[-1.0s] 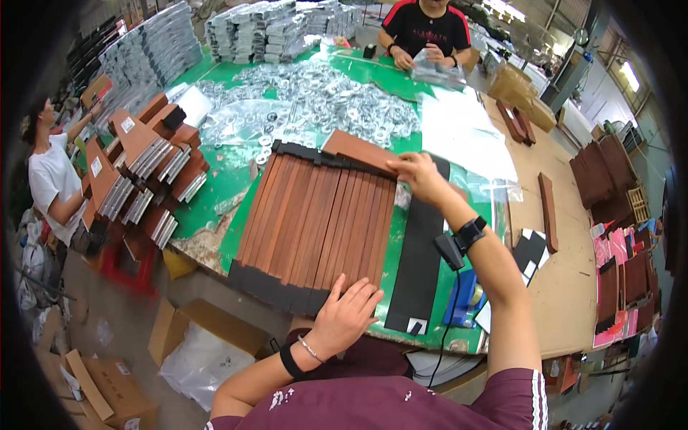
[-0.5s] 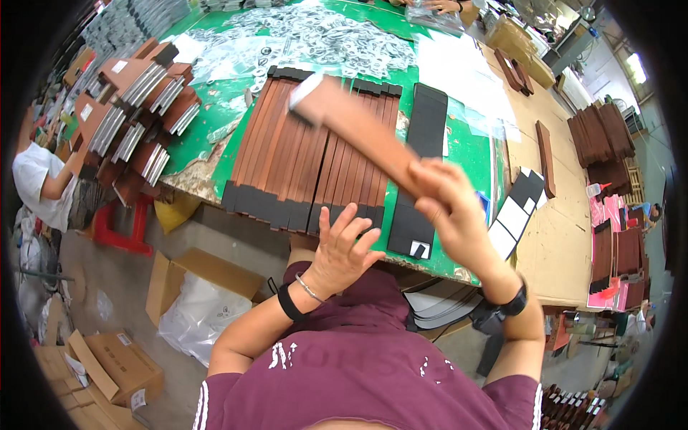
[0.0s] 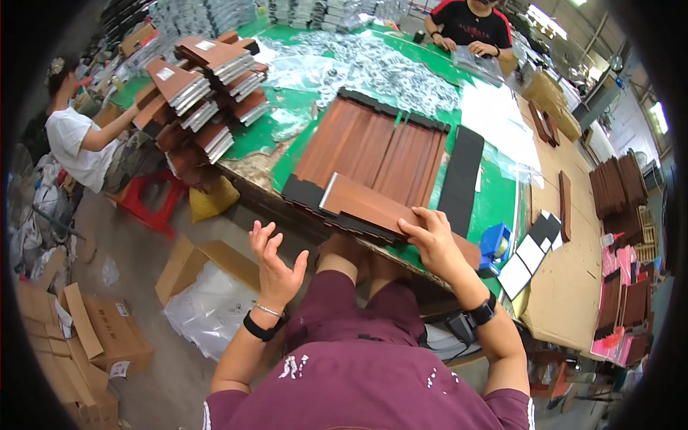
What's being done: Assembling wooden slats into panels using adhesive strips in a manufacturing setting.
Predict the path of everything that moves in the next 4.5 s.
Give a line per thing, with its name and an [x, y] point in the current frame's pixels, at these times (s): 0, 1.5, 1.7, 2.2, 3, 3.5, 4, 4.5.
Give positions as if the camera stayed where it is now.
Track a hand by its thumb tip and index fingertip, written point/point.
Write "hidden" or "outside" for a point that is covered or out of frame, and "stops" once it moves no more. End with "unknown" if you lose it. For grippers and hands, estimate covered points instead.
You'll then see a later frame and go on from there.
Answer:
tapered brown wooden slat: [400, 219] [546, 173] [584, 180] [542, 197] [551, 183] [568, 163] [489, 187] [439, 212]
left hand: [301, 252]/[279, 233] [290, 236]/[271, 211] [288, 232]/[271, 207] [275, 231]/[260, 206] [264, 230]/[254, 206] [259, 227]/[249, 203] [262, 218]/[247, 197] [279, 199]/[274, 176]
right hand: [413, 241]/[401, 221] [543, 194]/[555, 177] [575, 184]/[581, 177] [542, 192]/[546, 186] [565, 190]/[565, 181] [577, 173]/[581, 164] [503, 177]/[496, 171] [430, 209]/[442, 198]

